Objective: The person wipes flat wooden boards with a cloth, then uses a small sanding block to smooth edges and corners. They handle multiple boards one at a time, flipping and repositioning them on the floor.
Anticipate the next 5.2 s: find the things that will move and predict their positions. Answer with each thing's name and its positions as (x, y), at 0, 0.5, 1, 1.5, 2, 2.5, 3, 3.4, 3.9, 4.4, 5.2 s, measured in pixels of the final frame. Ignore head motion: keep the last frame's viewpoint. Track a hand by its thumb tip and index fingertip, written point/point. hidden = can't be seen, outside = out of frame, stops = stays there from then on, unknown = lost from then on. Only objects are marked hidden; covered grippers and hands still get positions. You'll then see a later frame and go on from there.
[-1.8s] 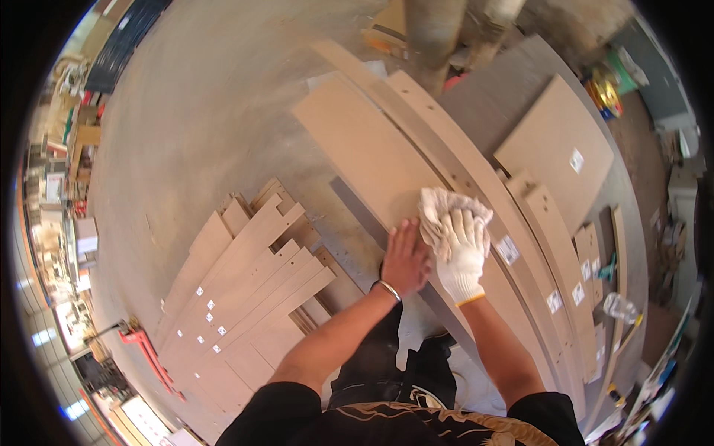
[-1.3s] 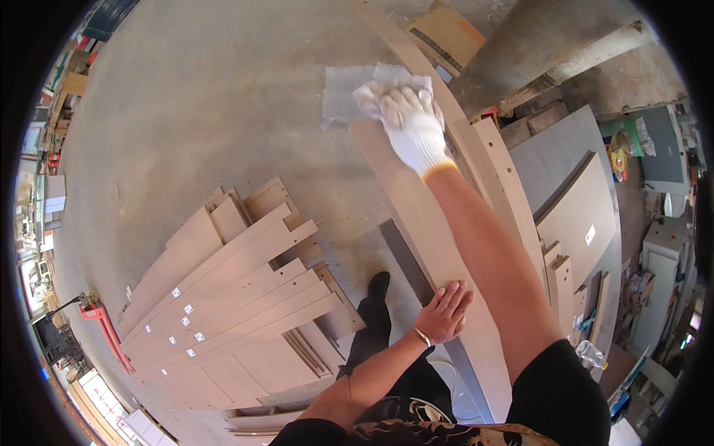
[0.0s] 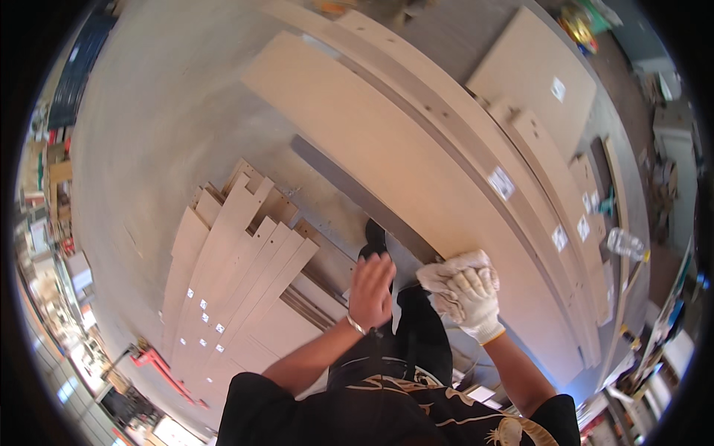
stained white cloth: (453, 279) (542, 368) (518, 332) (594, 365) (601, 296) (597, 291) (620, 235) stops
long wide wooden board: (422, 201) (422, 201) (422, 201) (422, 201) (422, 201) (422, 201) (422, 201) (422, 201) (422, 201) (422, 201) (387, 180)
small metal blade: hidden hidden hidden hidden hidden hidden hidden (604, 358) (604, 358) (593, 337) (479, 196)
left hand: (388, 288)/(395, 261) (410, 246)/(432, 220) (466, 233)/(484, 210) (482, 249)/(500, 226) (484, 265)/(499, 236) (480, 266)/(495, 237) (484, 267)/(487, 235) (488, 270)/(488, 236) (491, 270)/(487, 235) (480, 267)/(490, 241) (426, 195)/(433, 172)
right hand: (451, 299)/(452, 282) (526, 373)/(532, 365) (500, 345)/(508, 337) (579, 358)/(582, 356) (580, 303)/(590, 293) (583, 294)/(598, 284) (593, 333)/(603, 334) (586, 328)/(600, 328) (586, 358)/(594, 357) (597, 353)/(594, 354) (486, 209)/(479, 189)

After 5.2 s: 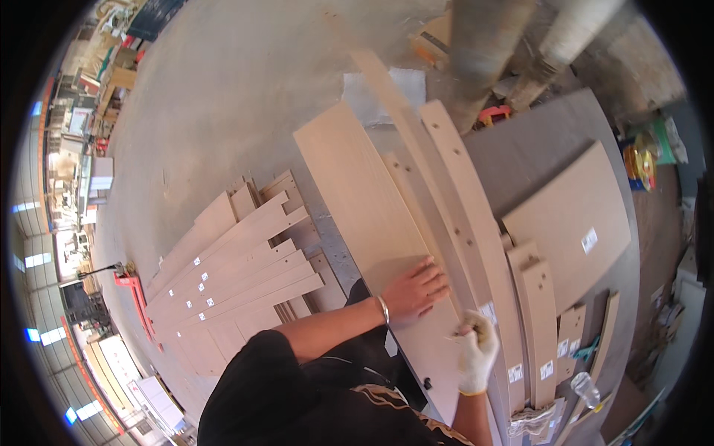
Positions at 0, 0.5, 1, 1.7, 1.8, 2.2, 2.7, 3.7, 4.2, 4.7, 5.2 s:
long wide wooden board: (402, 268) (370, 218) (369, 218) (365, 221) (364, 222) (357, 223) (358, 248) (353, 250) (356, 252) (374, 264) (330, 257)
small metal blade: (459, 332) (368, 200) (369, 124) (363, 122) (364, 123) (361, 123) (357, 126) (350, 117) (354, 119) (359, 122) (342, 124)
left hand: (428, 294)/(443, 278) (353, 120)/(362, 121) (353, 116)/(359, 121) (352, 118)/(358, 122) (352, 119)/(358, 123) (349, 119)/(353, 122) (348, 131)/(348, 133) (346, 123)/(348, 125) (351, 119)/(354, 125) (341, 127)/(354, 129) (328, 134)/(340, 133)
right hand: (468, 331)/(470, 314) (382, 221)/(383, 218) (378, 150)/(379, 136) (372, 145)/(375, 125) (374, 145)/(376, 125) (368, 139)/(371, 129) (361, 150)/(365, 144) (354, 135)/(358, 131) (360, 131)/(362, 127) (363, 127)/(365, 127) (346, 137)/(346, 129)

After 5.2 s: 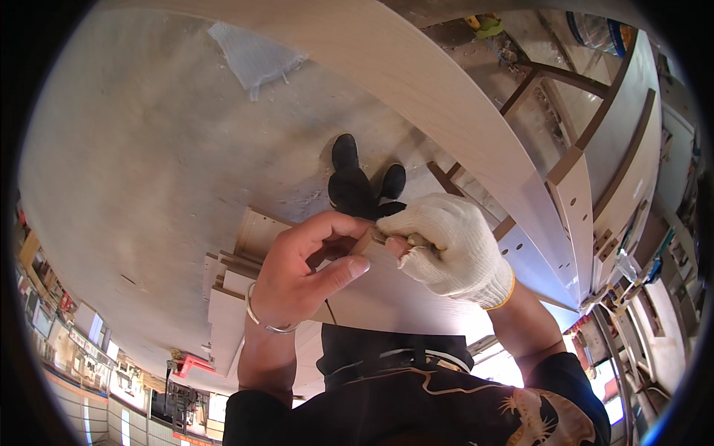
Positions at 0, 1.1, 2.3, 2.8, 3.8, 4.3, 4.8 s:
long wide wooden board: (407, 303) (480, 288) (480, 288) (480, 288) (426, 283) (421, 292) (427, 291)
small metal blade: (379, 237) hidden (522, 238) (522, 238) hidden hidden hidden
red and black lighter: hidden hidden hidden hidden (414, 219) (404, 239) (404, 239)
left hand: (364, 264)/(367, 230) (308, 318)/(308, 307) (332, 308)/(333, 296) (327, 325)/(322, 310) (347, 251)/(335, 213) (351, 273)/(334, 249) (352, 274)/(338, 255)
right hand: (395, 245)/(383, 227) (498, 265)/(507, 255) (349, 300)/(346, 292) (345, 304)/(330, 298) (402, 239)/(411, 220) (404, 254)/(413, 243) (403, 255)/(415, 246)

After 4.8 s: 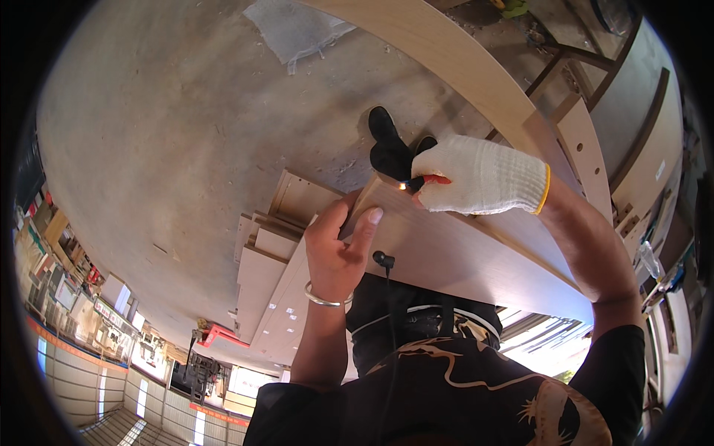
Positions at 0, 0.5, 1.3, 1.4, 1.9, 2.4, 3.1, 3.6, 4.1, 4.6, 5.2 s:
long wide wooden board: (452, 254) (452, 258) (450, 260) (449, 258) (448, 257) (447, 255) (446, 255) (447, 256) (473, 268) (473, 266) (491, 273)
red and black lighter: (427, 181) (414, 176) (419, 180) (409, 175) (410, 175) (408, 173) (414, 175) (437, 155) (421, 153) (462, 139) (431, 148)
left hand: (378, 210)/(365, 194) (377, 211)/(363, 192) (376, 212)/(361, 194) (376, 212)/(362, 193) (375, 211)/(360, 195) (376, 211)/(361, 193) (375, 211)/(361, 193) (384, 215)/(362, 206) (434, 202)/(378, 196) (422, 225)/(358, 201) (434, 201)/(373, 190)
right hand: (425, 194)/(438, 190) (410, 195)/(432, 189) (408, 200)/(434, 191) (404, 195)/(432, 188) (415, 192)/(433, 193) (403, 191)/(428, 189) (405, 194)/(436, 191) (409, 174)/(391, 164) (390, 177)/(372, 171) (422, 155)/(420, 154) (394, 174)/(384, 166)

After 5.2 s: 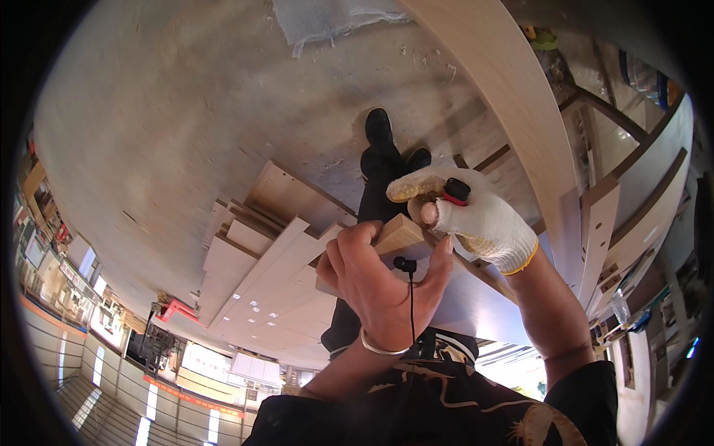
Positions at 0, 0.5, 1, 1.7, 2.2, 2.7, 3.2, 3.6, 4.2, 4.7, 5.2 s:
long wide wooden board: (469, 303) (472, 308) (470, 310) (474, 312) (475, 310) (470, 303) (466, 296) (465, 288) (470, 283) (470, 289) (468, 298)
red and black lighter: (455, 193) (443, 194) (440, 187) (433, 180) (436, 180) (450, 193) (450, 203) (451, 200) (453, 198) (446, 185) (456, 182)
left hand: (440, 243)/(379, 224) (447, 238)/(389, 224) (444, 234)/(394, 221) (436, 227)/(391, 219) (431, 226)/(387, 225) (423, 210)/(393, 232) (424, 218)/(398, 238) (439, 236)/(399, 241) (442, 233)/(400, 250) (432, 223)/(397, 243) (426, 216)/(398, 233)
right hand: (412, 217)/(395, 198) (420, 246)/(389, 209) (416, 232)/(397, 210) (401, 221)/(397, 210) (394, 198)/(391, 211) (419, 210)/(402, 214) (423, 217)/(405, 225) (425, 218)/(414, 230) (429, 215)/(419, 223) (411, 199)/(405, 210) (466, 170)/(429, 172)

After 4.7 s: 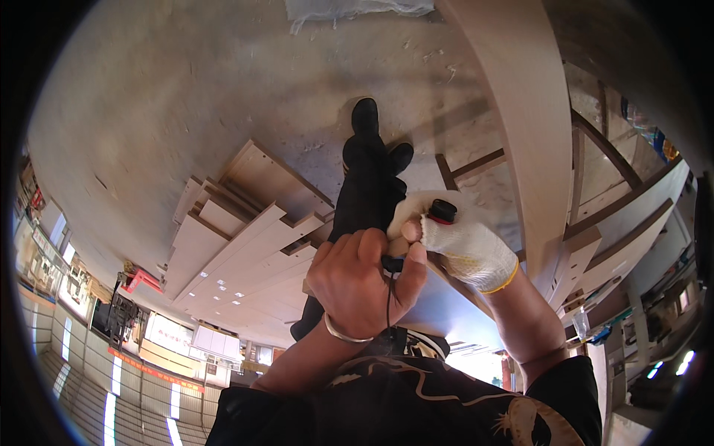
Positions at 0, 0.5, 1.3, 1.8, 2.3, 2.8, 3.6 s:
long wide wooden board: (448, 310) (445, 317) (423, 314) (410, 312) (411, 317) (408, 309) (401, 308)
red and black lighter: (442, 212) (451, 209) (459, 242) (450, 245) (451, 248) (454, 235) (438, 238)
left hand: (420, 243)/(383, 257) (415, 235)/(385, 248) (406, 269)/(410, 218) (397, 251)/(403, 223) (403, 253)/(405, 225) (396, 260)/(415, 212) (351, 281)/(406, 229)
right hand: (407, 224)/(395, 228) (465, 203)/(425, 192) (432, 253)/(427, 221) (423, 253)/(425, 224) (422, 255)/(424, 219) (458, 250)/(439, 218) (421, 249)/(431, 207)

